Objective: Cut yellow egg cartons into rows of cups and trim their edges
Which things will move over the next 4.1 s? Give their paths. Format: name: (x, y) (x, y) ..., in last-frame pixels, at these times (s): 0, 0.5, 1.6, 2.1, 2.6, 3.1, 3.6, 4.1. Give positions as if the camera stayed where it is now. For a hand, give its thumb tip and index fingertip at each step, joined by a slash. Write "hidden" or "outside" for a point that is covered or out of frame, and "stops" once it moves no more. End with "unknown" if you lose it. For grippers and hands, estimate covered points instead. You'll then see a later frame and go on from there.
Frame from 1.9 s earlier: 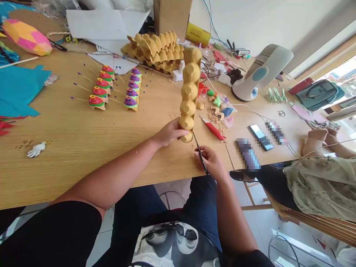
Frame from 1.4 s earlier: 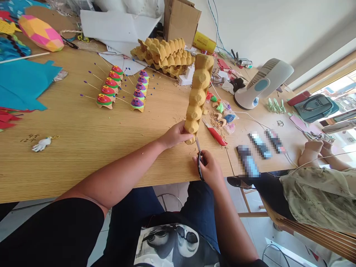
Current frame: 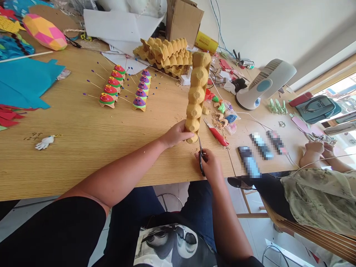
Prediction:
yellow egg carton strip: (196, 96) (192, 97) (192, 103) (195, 107) (198, 110) (194, 108) (195, 108) (195, 110)
left hand: (195, 135)/(193, 128) (192, 133)/(192, 127) (191, 133)/(195, 129) (190, 134)/(195, 132) (184, 135)/(191, 135) (183, 129)/(190, 129) stops
right hand: (195, 154)/(197, 155) (197, 153)/(200, 152) (195, 152)/(196, 150) (202, 153)/(198, 154) (212, 151)/(201, 161) (210, 147)/(196, 154) (202, 149)/(194, 154) (190, 155)/(193, 149)

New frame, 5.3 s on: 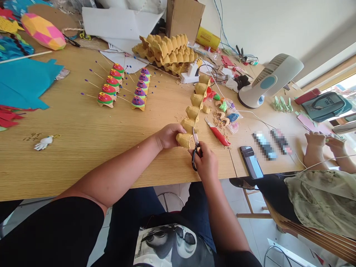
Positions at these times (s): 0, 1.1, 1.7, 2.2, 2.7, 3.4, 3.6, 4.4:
yellow egg carton strip: (194, 109) (193, 108) (185, 102) (177, 94) (165, 84) (164, 73) (164, 72) hidden
black-handled scissors: (197, 146) (198, 143) (202, 137) (201, 120) (192, 125) stops
left hand: (185, 132)/(193, 131) (184, 131)/(194, 130) (183, 124)/(190, 121) (179, 108)/(189, 113) (171, 105)/(179, 106) (173, 107)/(175, 107) (176, 107)/(176, 107) unknown
right hand: (191, 148)/(194, 146) (192, 145)/(196, 144) (195, 138)/(197, 139) (195, 122)/(198, 118) (190, 130)/(190, 124) (192, 130)/(192, 126) stops

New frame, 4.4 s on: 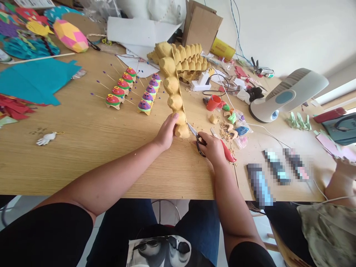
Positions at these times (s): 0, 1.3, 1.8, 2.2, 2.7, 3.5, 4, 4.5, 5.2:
yellow egg carton strip: hidden (183, 102) (187, 105) (186, 103) (184, 95) (189, 84) (189, 84) (192, 86) (192, 94)
black-handled scissors: (196, 136) (197, 135) (196, 137) (197, 135) (203, 133) (197, 138) (196, 139) (199, 140) (200, 140)

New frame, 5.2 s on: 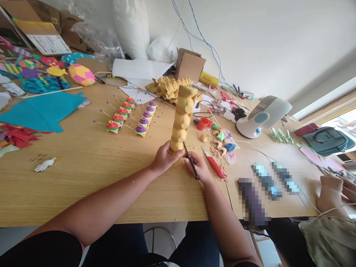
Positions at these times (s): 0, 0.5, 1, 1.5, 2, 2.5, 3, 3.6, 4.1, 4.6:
yellow egg carton strip: (182, 119) (182, 124) (179, 123) (180, 164) (169, 177) (173, 180) (172, 185) (174, 186) (165, 165) (164, 169)
black-handled scissors: (190, 159) (191, 159) (190, 159) (190, 206) (185, 236) (183, 225) (184, 219) (185, 220) (208, 191) (202, 192)
left hand: (183, 150)/(180, 148) (182, 150)/(180, 149) (182, 147)/(178, 146) (179, 182)/(177, 181) (166, 197)/(171, 194) (167, 196)/(177, 193) (165, 196)/(176, 199) (165, 198)/(177, 202) (157, 184)/(169, 179) (156, 189)/(167, 181)
right hand: (182, 160)/(183, 159) (189, 160)/(185, 162) (185, 159)/(187, 163) (181, 205)/(183, 207) (178, 239)/(177, 229) (179, 234)/(181, 220) (181, 232)/(182, 215) (181, 228)/(183, 215) (204, 197)/(199, 186) (199, 197)/(194, 188)

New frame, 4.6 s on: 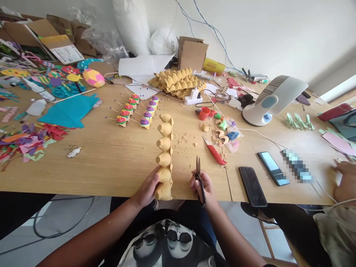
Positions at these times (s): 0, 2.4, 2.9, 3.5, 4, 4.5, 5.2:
yellow egg carton strip: (165, 156) hidden (171, 152) stops
black-handled scissors: (199, 177) (185, 184) stops
right hand: (194, 180)/(192, 174) (187, 192)/(185, 181) (186, 189)/(184, 181) (186, 189)/(184, 181) (186, 189)/(185, 181) (184, 188)/(184, 180) (184, 186)/(184, 180)

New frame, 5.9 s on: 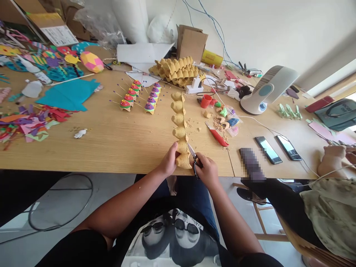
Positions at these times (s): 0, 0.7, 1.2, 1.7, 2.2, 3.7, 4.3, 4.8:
yellow egg carton strip: (180, 130) (179, 130) (178, 130) (170, 130) (171, 129) (176, 130) (169, 120) (172, 120)
left hand: (177, 141)/(188, 145) (175, 139)/(187, 145) (174, 139)/(185, 145) (167, 141)/(178, 145) (167, 141)/(179, 146) (171, 141)/(181, 146) (178, 148)/(177, 143) (181, 152)/(178, 144)
right hand: (192, 161)/(192, 156) (194, 162)/(194, 156) (194, 161)/(197, 153) (193, 167)/(192, 158) (196, 165)/(195, 158) (195, 160)/(196, 152) (189, 163)/(190, 159) (187, 164)/(189, 164)

